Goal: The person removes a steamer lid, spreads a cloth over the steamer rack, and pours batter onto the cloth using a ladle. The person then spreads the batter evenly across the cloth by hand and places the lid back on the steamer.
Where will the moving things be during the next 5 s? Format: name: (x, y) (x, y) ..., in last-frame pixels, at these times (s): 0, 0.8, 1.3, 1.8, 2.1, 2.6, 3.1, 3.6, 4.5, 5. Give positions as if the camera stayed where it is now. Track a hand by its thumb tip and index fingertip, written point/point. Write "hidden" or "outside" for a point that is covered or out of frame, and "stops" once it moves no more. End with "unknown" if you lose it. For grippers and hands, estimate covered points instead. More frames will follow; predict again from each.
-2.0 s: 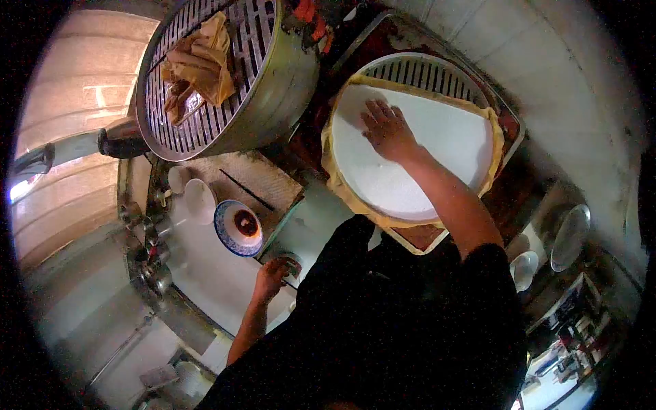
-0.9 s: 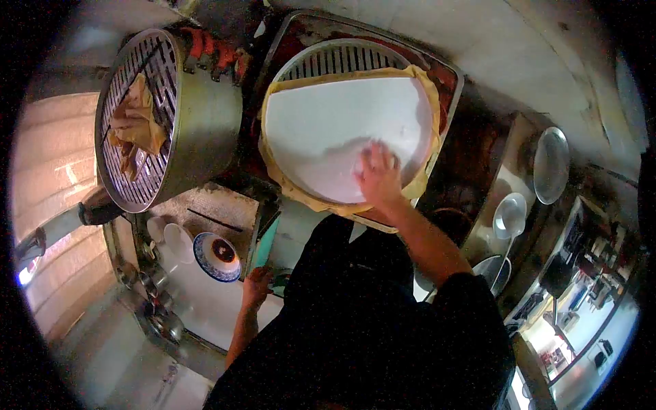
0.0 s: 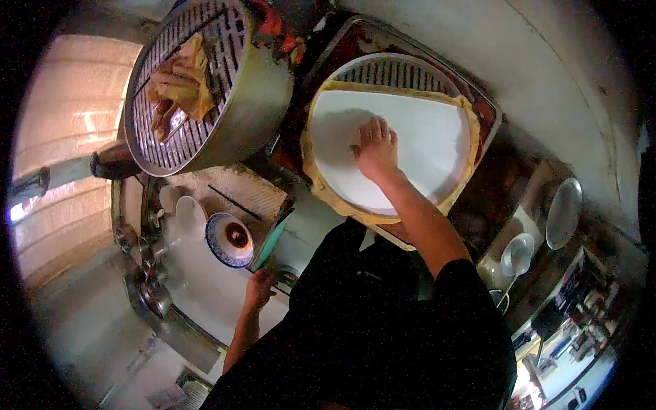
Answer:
left hand: (274, 276)/(274, 273) (279, 280)/(279, 275) (287, 273)/(286, 268) (279, 271)/(280, 268) (276, 271)/(277, 266) (273, 268)/(276, 268) (270, 262)/(273, 257) (274, 268)/(274, 262) (305, 267)/(304, 259) (330, 320)/(331, 310)
right hand: (356, 146)/(364, 124) (371, 194)/(370, 176) (386, 218)/(399, 197) (419, 163)/(439, 148) (357, 159)/(365, 139) (408, 130)/(419, 111) (404, 170)/(420, 152) (379, 170)/(392, 149) (481, 270)/(495, 260) (470, 310)/(473, 306)

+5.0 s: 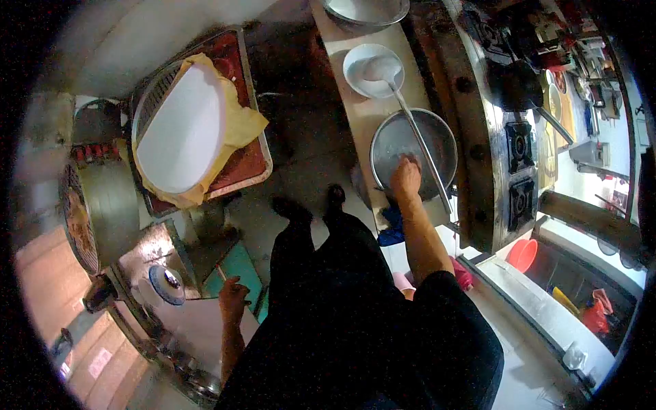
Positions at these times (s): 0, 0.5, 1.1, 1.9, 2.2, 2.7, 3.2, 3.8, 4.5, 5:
left hand: (244, 288)/(241, 279) (241, 286)/(234, 278) (235, 283)/(222, 278) (220, 296)/(205, 294) (224, 285)/(210, 282) (223, 293)/(209, 291) (225, 288)/(210, 285) (229, 296)/(214, 295) (231, 291)/(216, 288) (232, 288)/(217, 285)
right hand: (399, 165)/(402, 158) (366, 179)/(364, 171) (286, 184)/(286, 185) (265, 183)/(266, 182) (263, 179)/(265, 177) (261, 176)/(264, 173) (264, 178)/(265, 175) (268, 170)/(271, 167) (268, 173)/(271, 169) (271, 180)/(273, 176)

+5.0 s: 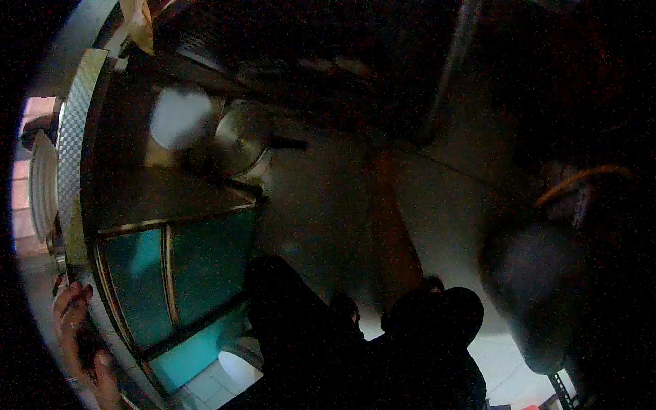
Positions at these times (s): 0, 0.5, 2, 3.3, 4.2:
left hand: (103, 354)/(79, 300) (151, 382)/(109, 335) unknown
right hand: (390, 156)/(395, 154) (375, 238)/(378, 231) unknown

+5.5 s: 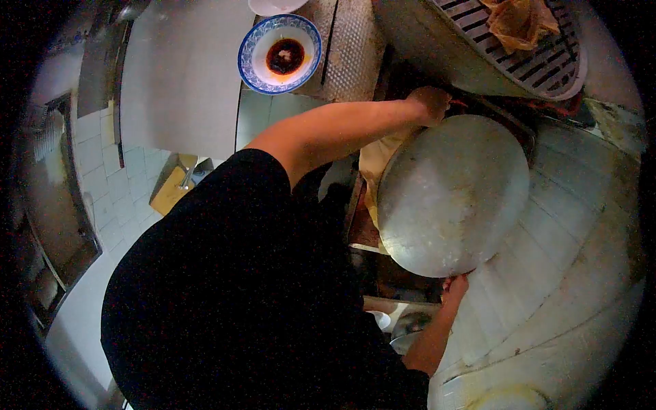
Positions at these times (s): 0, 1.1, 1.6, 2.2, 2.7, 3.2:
large round metal steamer lid: (453, 195) (444, 192) (448, 207) (458, 211) (475, 207) (475, 207)
left hand: (446, 109)/(441, 108) (437, 90)/(427, 82) (428, 134)/(427, 126) (426, 190)/(431, 187) (235, 216)/(240, 201) (194, 212)/(193, 204)
right hand: (463, 268)/(456, 271) (449, 271)/(448, 272) (459, 274)/(465, 274) (452, 261)/(460, 258) (410, 240)/(419, 232) (274, 194)/(276, 173)

